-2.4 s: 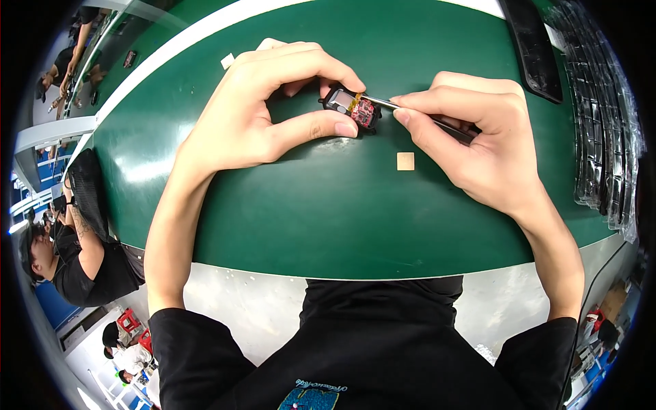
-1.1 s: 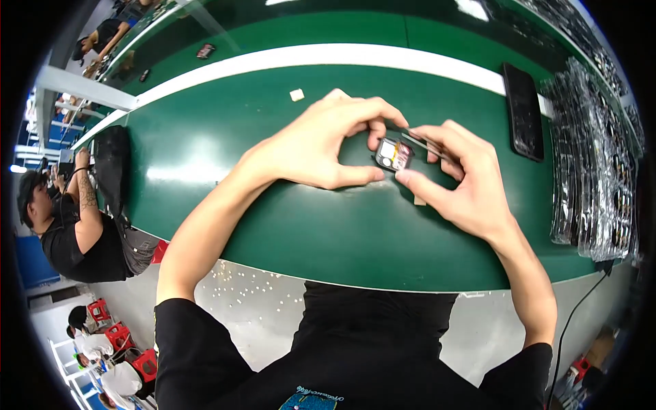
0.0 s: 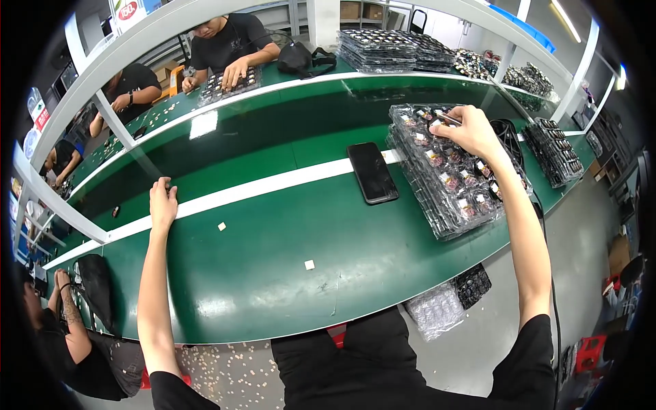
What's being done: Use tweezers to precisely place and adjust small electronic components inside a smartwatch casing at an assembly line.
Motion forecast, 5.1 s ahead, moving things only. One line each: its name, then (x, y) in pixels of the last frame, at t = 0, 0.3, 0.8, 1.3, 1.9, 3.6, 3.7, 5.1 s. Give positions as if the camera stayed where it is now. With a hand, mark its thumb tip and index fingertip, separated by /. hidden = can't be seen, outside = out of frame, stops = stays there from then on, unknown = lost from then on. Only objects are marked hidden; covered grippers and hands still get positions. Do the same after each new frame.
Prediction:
metal tweezers: (449, 118) (363, 168) (320, 207) (321, 238) stops
open black smartwatch casing: (167, 186) (227, 209) (274, 237) (286, 245) stops
left hand: (172, 188)/(167, 179) (239, 214)/(234, 195) (281, 251)/(283, 217) (285, 264)/(290, 235) (284, 265)/(289, 235) (278, 264)/(287, 238) (278, 264)/(287, 238) (284, 262)/(290, 239)
right hand: (433, 130)/(451, 126) (352, 176)/(367, 176) (315, 212)/(309, 208) (316, 240)/(311, 235) stops

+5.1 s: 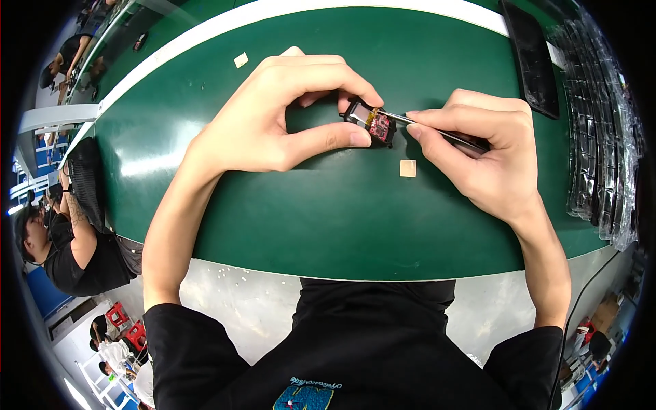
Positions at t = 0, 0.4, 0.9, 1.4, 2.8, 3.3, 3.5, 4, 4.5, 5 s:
metal tweezers: (433, 130) (445, 97) (396, 116) hidden (479, 97) (458, 56) (449, 57) (432, 97) (423, 122) (423, 122)
open black smartwatch casing: (139, 42) (139, 42) (139, 42) (139, 42) hidden (328, 60) (359, 102) (358, 112) (364, 113) (363, 112)
left hand: (352, 144)/(377, 106) (354, 151)/(379, 101) (335, 150)/(379, 72) (339, 144)/(370, 86) (215, 5)/outside (327, 75)/(347, 43) (375, 138)/(388, 89) (349, 146)/(363, 90) (350, 150)/(368, 93) (344, 146)/(363, 91)
right hand: (424, 127)/(419, 116) (428, 100)/(427, 83) (377, 147)/(386, 103) unknown

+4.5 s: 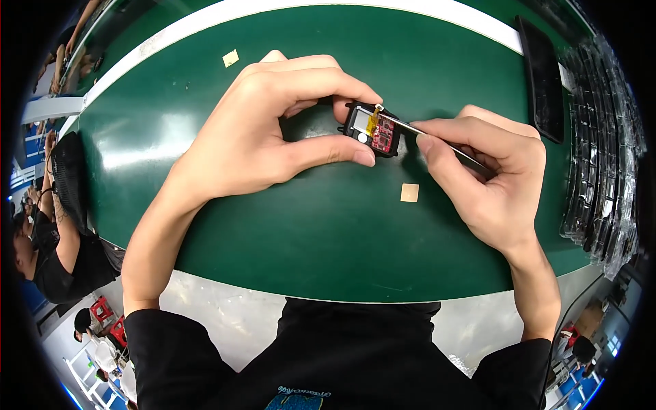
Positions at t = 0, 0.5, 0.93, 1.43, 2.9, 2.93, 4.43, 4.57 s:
metal tweezers: (433, 140) (432, 141) (437, 135) (430, 134) (442, 138) (442, 136) (402, 127) (402, 129)
open black smartwatch casing: (373, 129) (374, 129) (378, 130) (368, 132) (371, 139) (372, 138) (336, 227) (481, 339)
left hand: (350, 164)/(376, 104) (345, 160)/(370, 102) (348, 152)/(371, 96) (340, 155)/(369, 101) (340, 160)/(371, 105) (342, 160)/(370, 101) (350, 156)/(382, 81) (324, 130)/(348, 59)
right hand: (429, 141)/(418, 128) (429, 140)/(416, 122) (435, 141)/(421, 115) (429, 135)/(416, 116) (430, 140)/(419, 121) (432, 139)/(422, 117) (374, 160)/(381, 115) (375, 165)/(392, 112)

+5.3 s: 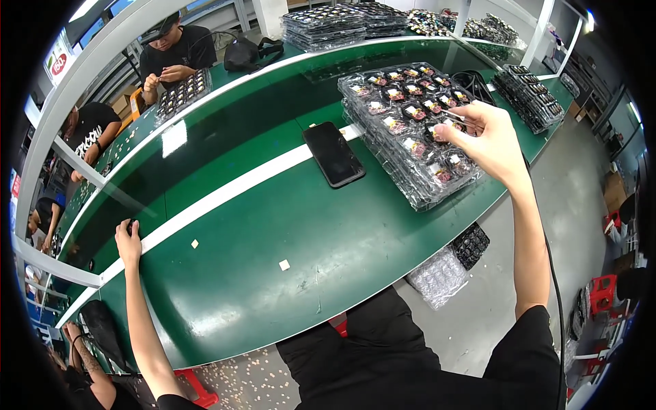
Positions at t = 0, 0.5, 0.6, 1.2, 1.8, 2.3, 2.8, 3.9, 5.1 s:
metal tweezers: (461, 119) (291, 206) (281, 203) (277, 220) (280, 235) stops
open black smartwatch casing: (130, 225) (248, 237) (248, 237) (257, 245) (257, 249) (257, 247) (256, 250) stops
left hand: (134, 221)/(128, 220) (256, 258)/(254, 208) (259, 259)/(249, 210) (262, 266)/(254, 236) (263, 269)/(256, 236) (261, 265)/(250, 237) (256, 270)/(250, 239) (256, 269)/(254, 240) (260, 268)/(256, 244)
right hand: (439, 130)/(454, 118) (281, 216)/(284, 215) (274, 213)/(279, 215) (278, 224)/(269, 217) (278, 237)/(272, 235) (283, 237)/(267, 230) (278, 237)/(266, 233) (280, 239)/(271, 236) (280, 242)/(270, 238)

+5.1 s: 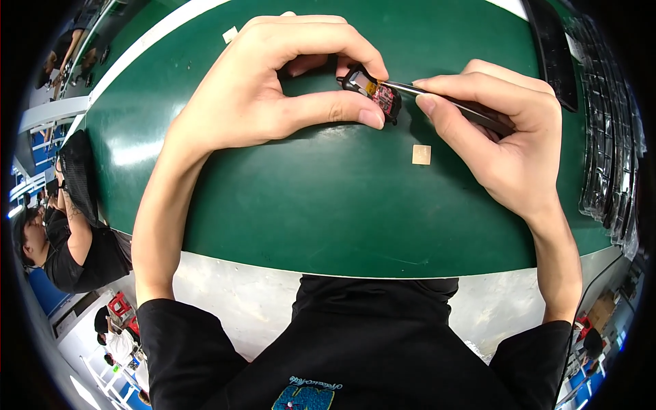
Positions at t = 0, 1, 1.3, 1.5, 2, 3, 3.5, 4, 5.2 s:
metal tweezers: (445, 101) (465, 90) (465, 58) (449, 73) (419, 90) hidden hidden (476, 65) (444, 109)
open black smartwatch casing: (371, 94) (371, 94) (374, 93) (378, 91) (388, 95) hidden hidden hidden hidden
open black smartwatch casing: (108, 47) (108, 47) (108, 47) (108, 47) (108, 47) (136, 25) (231, 21) (383, 105) (378, 99)
left hand: (361, 128)/(381, 80) (355, 136)/(383, 67) (364, 131)/(384, 74) (370, 135)/(390, 69) (365, 125)/(385, 64) (143, 19)/(136, 18) (254, 31)/outside (379, 158)/(396, 47) (362, 135)/(382, 74)
right hand: (432, 102)/(420, 86) (452, 90)/(442, 73) (450, 66)/(446, 46) (437, 77)/(436, 62) (393, 125)/(403, 75) unknown

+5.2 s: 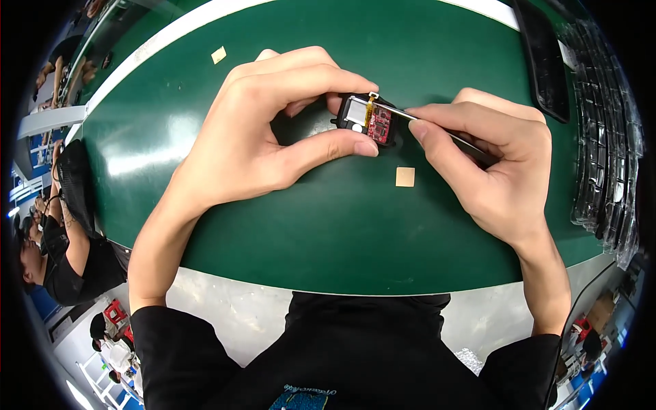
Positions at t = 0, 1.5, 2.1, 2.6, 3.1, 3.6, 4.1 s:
metal tweezers: (433, 129) (437, 134) (434, 138) (433, 141) (438, 104) (423, 129) hidden
open black smartwatch casing: (366, 120) (362, 126) (361, 131) (361, 132) (371, 124) (387, 125) hidden
left hand: (350, 156)/(370, 95) (338, 162)/(363, 100) (345, 164)/(366, 113) (347, 169)/(366, 113) (357, 160)/(378, 100) (352, 153)/(394, 88) (188, 10)/outside
right hand: (424, 128)/(415, 115) (425, 132)/(415, 116) (420, 141)/(408, 126) (424, 143)/(412, 126) (422, 119)/(417, 92) (388, 157)/(398, 103) unknown

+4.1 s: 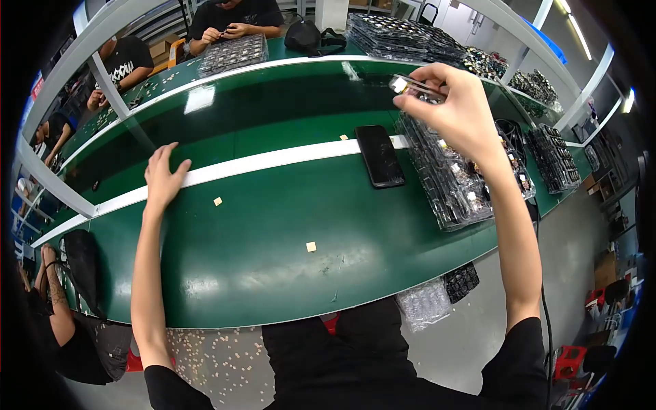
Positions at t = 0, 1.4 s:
metal tweezers: (426, 88) (324, 211)
left hand: (185, 163)/(174, 146) (282, 244)/(283, 213)
right hand: (403, 106)/(415, 89) (315, 212)/(312, 207)

